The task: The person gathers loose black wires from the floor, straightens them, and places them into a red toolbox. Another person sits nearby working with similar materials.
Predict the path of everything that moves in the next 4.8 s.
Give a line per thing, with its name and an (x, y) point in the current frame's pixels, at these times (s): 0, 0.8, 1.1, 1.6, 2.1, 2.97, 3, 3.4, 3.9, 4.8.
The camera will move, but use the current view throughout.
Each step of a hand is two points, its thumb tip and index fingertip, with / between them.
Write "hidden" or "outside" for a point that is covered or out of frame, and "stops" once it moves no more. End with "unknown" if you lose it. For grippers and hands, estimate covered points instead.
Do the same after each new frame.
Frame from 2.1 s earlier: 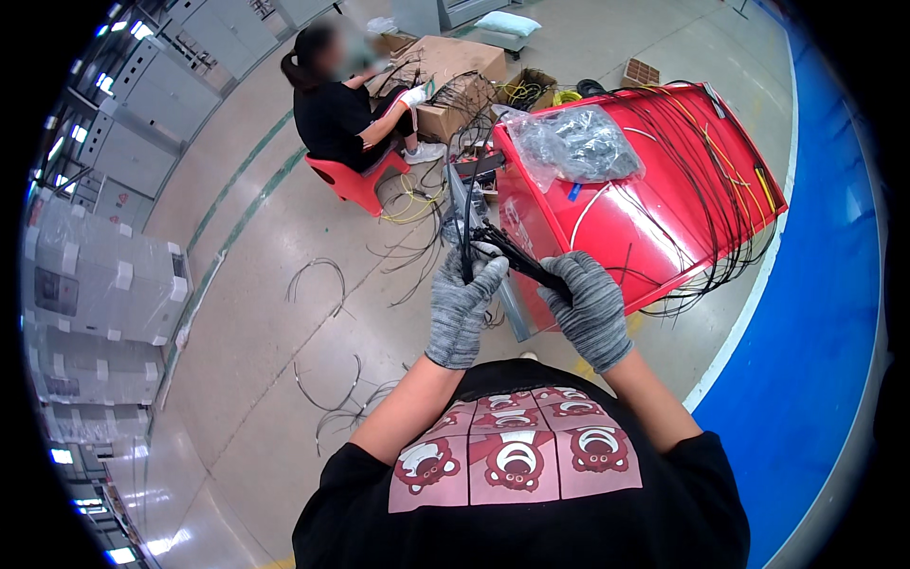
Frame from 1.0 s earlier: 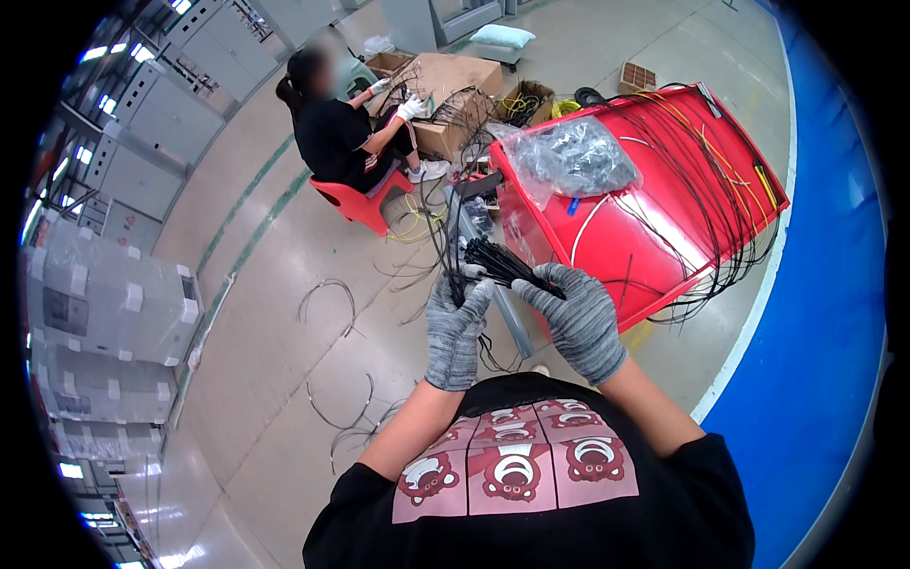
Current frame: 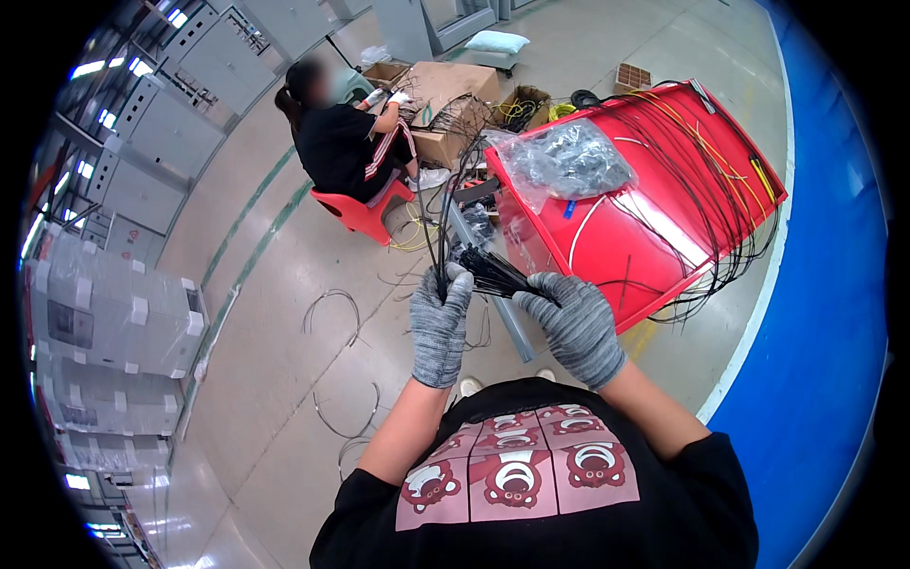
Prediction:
bundle of black cable ties: (506, 279) (500, 276) (464, 293) (474, 304) (483, 308) (486, 311) (487, 312) (489, 316) (497, 313) (560, 277)
bunch of thin black wires: (442, 284) (431, 310) (450, 312) (447, 312) (448, 306) (456, 305) (457, 307) (456, 307) (468, 302) (467, 334)
left hand: (467, 279)/(462, 275) (456, 302)/(452, 294) (477, 293)/(482, 302) (475, 299)/(490, 288) (475, 298)/(489, 285) (487, 300)/(485, 301) (491, 302)/(488, 301) (483, 303)/(482, 297) (496, 303)/(497, 293) (491, 333)/(494, 326)
right hand: (535, 311)/(525, 294) (537, 306)/(538, 291) (503, 329)/(499, 314) (508, 345)/(514, 326) (515, 330)/(512, 330) (509, 335)/(515, 329) (509, 335)/(515, 329) (524, 320)/(514, 326) (523, 332)/(494, 348) (542, 283)/(538, 285)

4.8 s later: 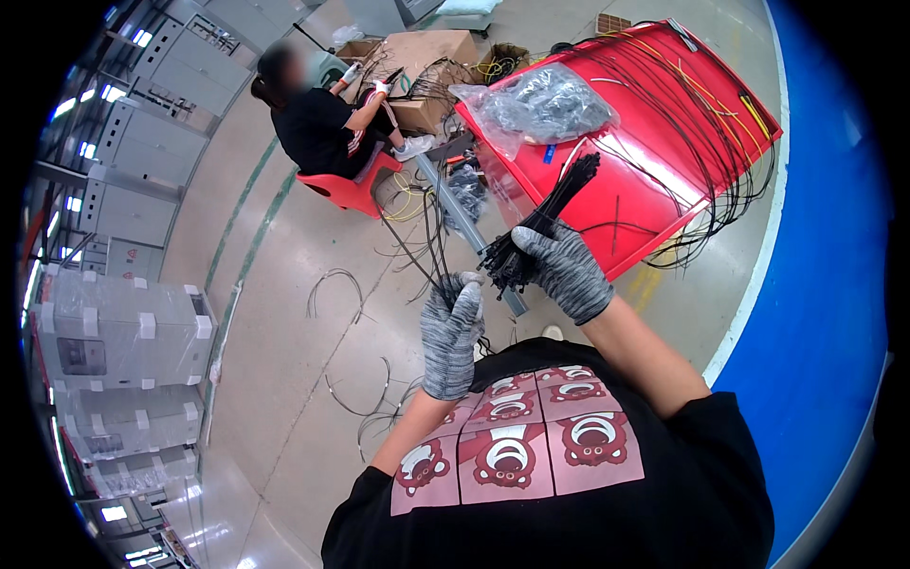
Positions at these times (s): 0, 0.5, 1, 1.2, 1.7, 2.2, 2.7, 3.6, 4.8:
bundle of black cable ties: (540, 222) (545, 224) (547, 229) (545, 234) (547, 231) (557, 222) (547, 222) (523, 228) (521, 230)
bunch of thin black wires: (448, 292) (453, 297) (469, 305) (475, 305) (476, 303) (467, 294) (472, 284) (442, 268) (437, 272)
left hand: (472, 288)/(476, 281) (478, 294)/(481, 287) (497, 298)/(494, 289) (501, 296)/(498, 288) (506, 293)/(500, 290) (490, 289)/(492, 292) (498, 280)/(494, 276) (463, 258)/(463, 266) (458, 261)/(459, 270)
right hand: (520, 230)/(517, 233) (525, 230)/(524, 234) (533, 229)/(526, 233) (532, 234)/(522, 237) (529, 238)/(523, 241) (537, 227)/(535, 228) (527, 226)/(521, 228) (508, 240)/(493, 237) (505, 246)/(493, 239)

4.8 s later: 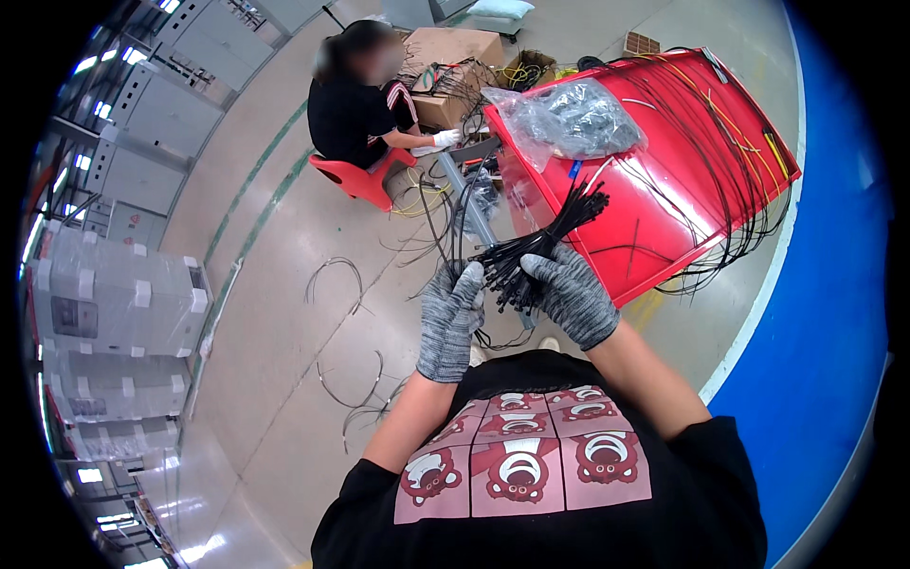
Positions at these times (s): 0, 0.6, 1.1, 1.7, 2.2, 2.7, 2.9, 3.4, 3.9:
bundle of black cable ties: (543, 243) (543, 242) (554, 240) (561, 240) (566, 242) (571, 254) (569, 256) (550, 241) (548, 240)
bunch of thin black wires: (454, 276) (451, 281) (461, 296) (450, 287) (455, 293) (466, 283) (463, 284) (456, 284) (428, 276)
left hand: (477, 267)/(476, 276) (472, 273)/(468, 273) (491, 286)/(479, 278) (476, 282)/(470, 274) (483, 282)/(474, 270) (479, 275)/(483, 263) (488, 277)/(486, 271) (481, 274)/(472, 259) (450, 263)/(446, 252)
right hand: (526, 258)/(513, 248) (525, 260)/(515, 252) (528, 260)/(525, 250) (531, 262)/(527, 249) (531, 265)/(527, 244) (539, 272)/(530, 248) (531, 280)/(520, 248) (564, 239)/(551, 222) (548, 250)/(545, 228)

